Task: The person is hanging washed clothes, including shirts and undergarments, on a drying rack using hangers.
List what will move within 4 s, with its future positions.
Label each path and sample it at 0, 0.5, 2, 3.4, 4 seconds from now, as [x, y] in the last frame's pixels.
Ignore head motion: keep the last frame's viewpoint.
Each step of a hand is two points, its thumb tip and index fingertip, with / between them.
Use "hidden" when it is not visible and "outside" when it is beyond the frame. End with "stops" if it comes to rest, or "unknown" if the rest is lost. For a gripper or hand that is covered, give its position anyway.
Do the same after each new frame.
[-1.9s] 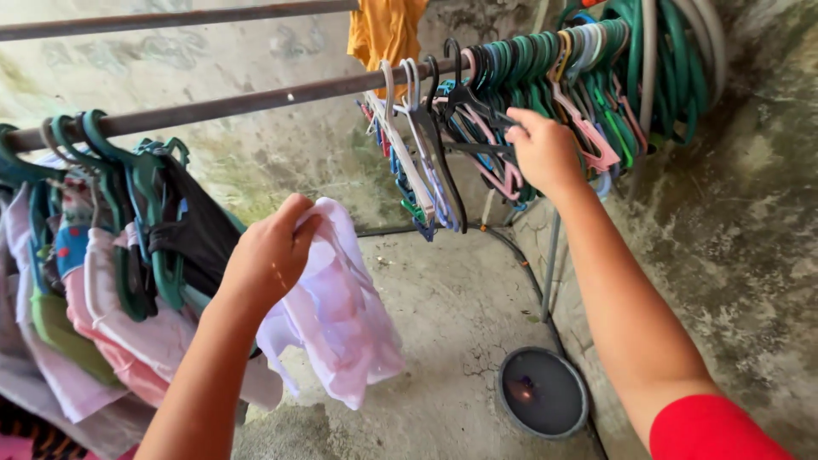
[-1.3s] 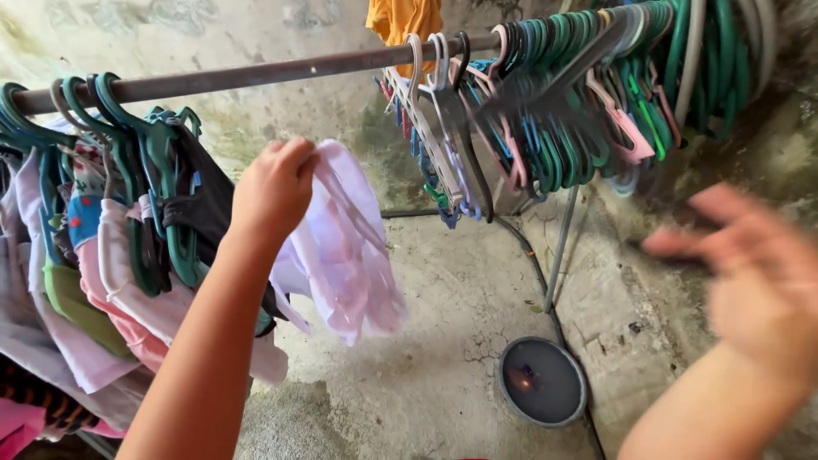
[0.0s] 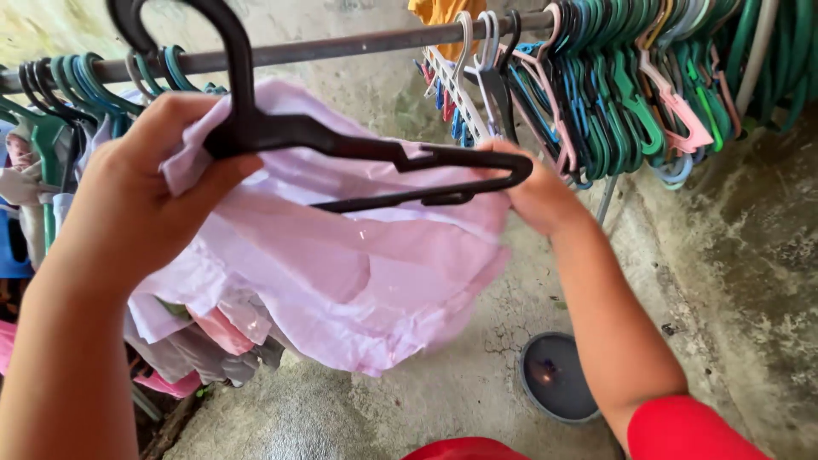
pale lavender collared shirt: [345, 249] [352, 247] [473, 201] [383, 172] [395, 155]
black plastic hanger: [294, 147] [300, 184] [493, 86] [363, 68] [390, 56]
left hand: [251, 163]/[227, 116] [278, 190]/[274, 158] [397, 129]/[396, 132] [294, 77]/[312, 71] [357, 149]/[362, 137]
right hand: [479, 165]/[471, 165] [457, 80]/[448, 57] [540, 166]/[542, 147] [478, 120]/[476, 116] [416, 197]/[423, 192]

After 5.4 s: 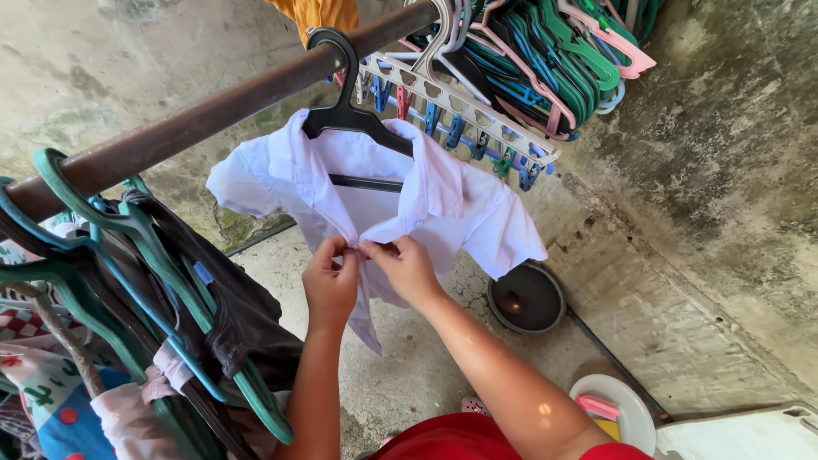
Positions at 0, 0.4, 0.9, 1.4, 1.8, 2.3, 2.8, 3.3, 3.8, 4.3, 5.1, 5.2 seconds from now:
pale lavender collared shirt: [371, 207] [380, 204] [379, 202] [378, 206] [381, 206] [396, 225] [220, 341] outside stops
black plastic hanger: [351, 125] [351, 125] [351, 125] [351, 125] [351, 125] [331, 157] [20, 316] hidden hidden hidden hidden hidden
left hand: [352, 250]/[353, 242] [367, 249]/[362, 233] [360, 250]/[361, 235] [370, 243]/[363, 239] [350, 235]/[355, 239] [346, 280]/[334, 267] outside/[225, 438] outside outside outside outside outside
right hand: [366, 246]/[365, 241] [380, 238]/[381, 228] [379, 238]/[382, 230] [369, 240]/[373, 234] [375, 238]/[379, 230] [384, 195]/[378, 140] [63, 343]/[69, 264] outside outside outside outside outside

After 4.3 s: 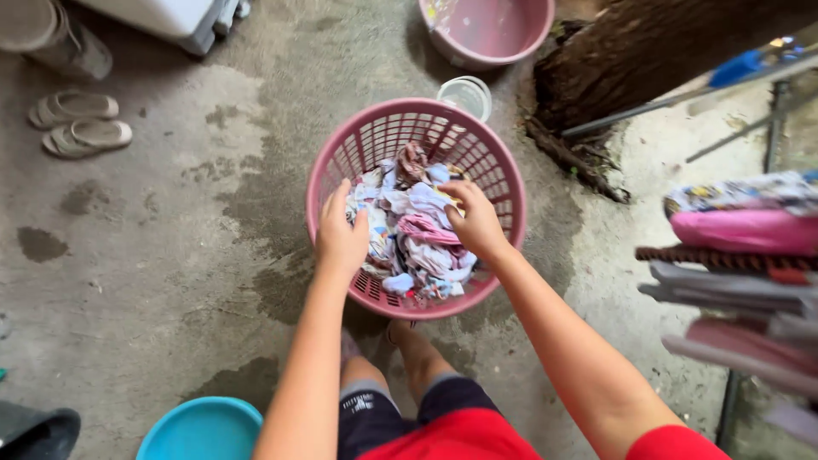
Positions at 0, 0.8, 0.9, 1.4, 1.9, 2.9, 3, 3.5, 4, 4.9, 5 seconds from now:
pink shorts with brown print: hidden hidden hidden hidden hidden [395, 227] [402, 218] [461, 162] [522, 134] [739, 118] [736, 127]
pink car-print pants: [390, 204] [376, 196] [391, 191] [402, 197] [443, 247] [432, 253] [438, 263] [425, 245] [451, 140] [557, 144] [559, 154]
blue striped garment: hidden [372, 188] [372, 188] [358, 216] [430, 186] [427, 182] [427, 182] [427, 182] hidden hidden hidden
left hand: [365, 212]/[346, 180] [370, 232]/[357, 208] [406, 248]/[392, 207] [436, 272]/[432, 265] [432, 262]/[426, 266] [404, 277]/[410, 261] [403, 281]/[414, 265] [405, 234]/[414, 235] [448, 108]/[478, 103] [689, 23]/[647, 1] [705, 105]/[673, 94]
right hand: [448, 208]/[442, 187] [410, 223]/[405, 228] [425, 219]/[420, 227] [364, 230]/[352, 224] [467, 213]/[462, 197] [406, 239]/[406, 233] [420, 236]/[423, 231] [504, 197]/[513, 187] [576, 199]/[591, 173] outside outside

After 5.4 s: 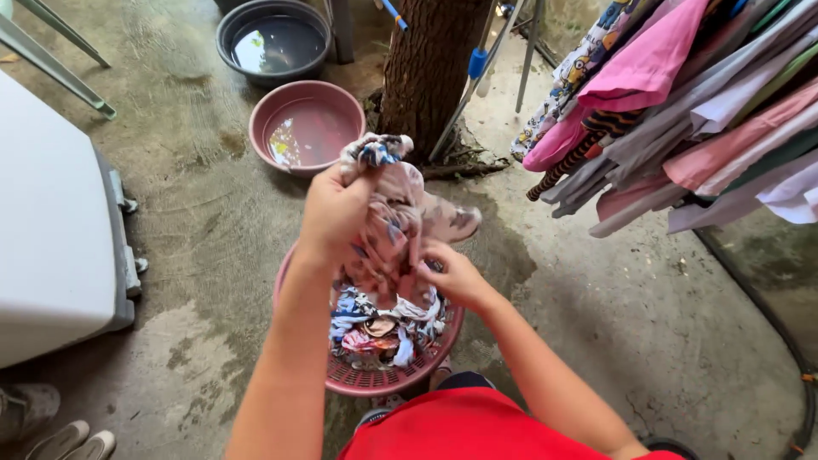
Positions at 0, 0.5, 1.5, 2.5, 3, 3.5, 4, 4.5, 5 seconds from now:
pink shorts with brown print: [409, 224] [384, 251] [342, 301] [173, 370] [242, 301] [465, 227] [655, 221] outside outside
pink car-print pants: [364, 256] [323, 309] [333, 367] outside [230, 387] [334, 181] [546, 233] [782, 245] outside
left hand: [377, 165]/[385, 172] [322, 209]/[293, 177] [349, 248]/[353, 244] outside/[53, 427] [216, 246]/[214, 217] [470, 171]/[469, 130] [628, 125]/[636, 117] outside outside
right hand: [414, 280]/[415, 236] [391, 210]/[385, 208] [351, 253]/[346, 256] [267, 279]/[246, 272] [271, 259]/[259, 240] [481, 166]/[466, 149] [738, 253]/[753, 199] outside outside

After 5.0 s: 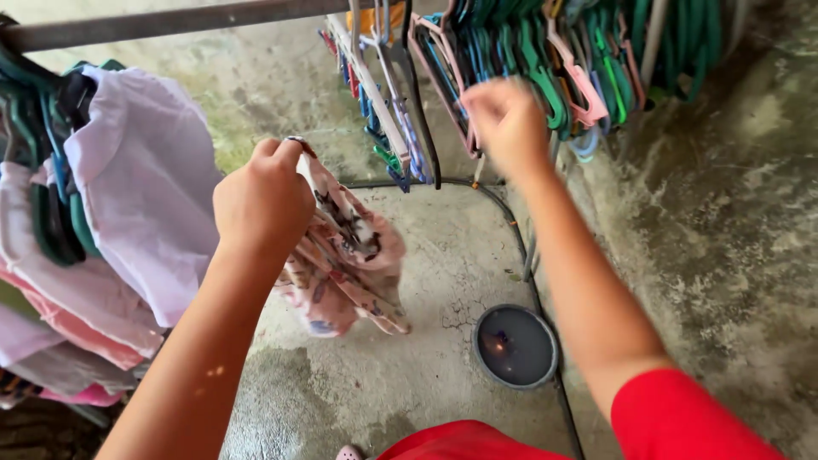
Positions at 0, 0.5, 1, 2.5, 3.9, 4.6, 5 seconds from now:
pink shorts with brown print: [358, 249] [364, 219] [367, 214] [338, 229] [349, 260] [199, 149] [191, 159]
pink car-print pants: [313, 294] [329, 286] [343, 277] [263, 309] [241, 296] [269, 311] [265, 299]
small blue hanger: hidden hidden [515, 48] [308, 133] [312, 163] [163, 102] [110, 119]
left hand: [291, 173]/[299, 157] [325, 153]/[328, 146] [331, 156]/[342, 134] [249, 155]/[252, 144] [286, 213]/[290, 164] [254, 207]/[237, 206] [235, 189]/[217, 156]
right hand: [469, 104]/[465, 99] [515, 85]/[522, 87] [529, 63]/[539, 62] [434, 192]/[434, 185] [410, 195]/[406, 186] [226, 156]/[209, 114] [303, 249]/[289, 246]

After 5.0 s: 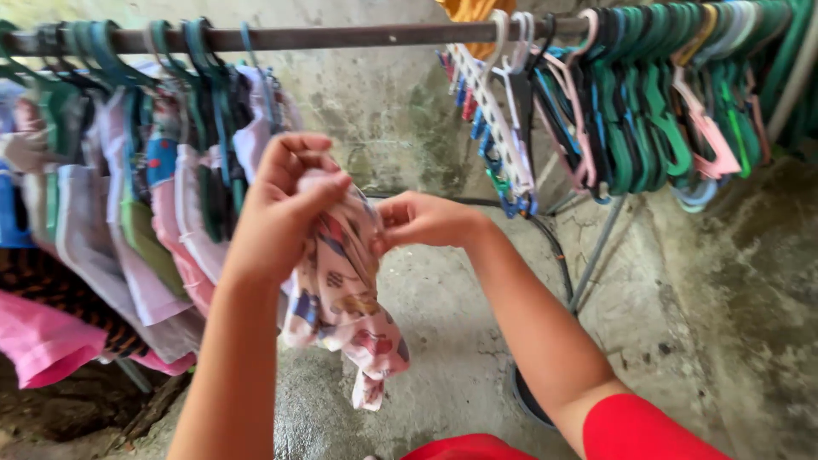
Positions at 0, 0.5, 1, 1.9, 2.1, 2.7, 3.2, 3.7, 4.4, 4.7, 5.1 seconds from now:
pink shorts with brown print: [305, 143] [368, 182] stops
pink car-print pants: [343, 287] [437, 175] [452, 210] [448, 255] [453, 261] [427, 240] [443, 251] [420, 237] [436, 256] [425, 262] [409, 241]
small blue hanger: hidden hidden hidden hidden hidden hidden [573, 119] [584, 76] [494, 190] [483, 143] [408, 146]
left hand: [340, 178]/[324, 144] [363, 214]/[339, 197] [444, 280]/[429, 223] [369, 196]/[396, 185] [405, 193]/[429, 156] [407, 170]/[431, 143] [407, 169]/[428, 133] [404, 170]/[425, 134] [420, 181]/[466, 147] [401, 143]/[427, 114] [329, 155]/[346, 130]
right hand: [378, 243]/[359, 238] [497, 106]/[463, 99] [507, 109]/[470, 102] [501, 197]/[505, 186] [551, 114]/[552, 113] [571, 114]/[579, 112] [571, 84]/[584, 90] [589, 78]/[589, 83] [565, 209]/[545, 209] [456, 252]/[452, 235] [511, 236]/[515, 221]

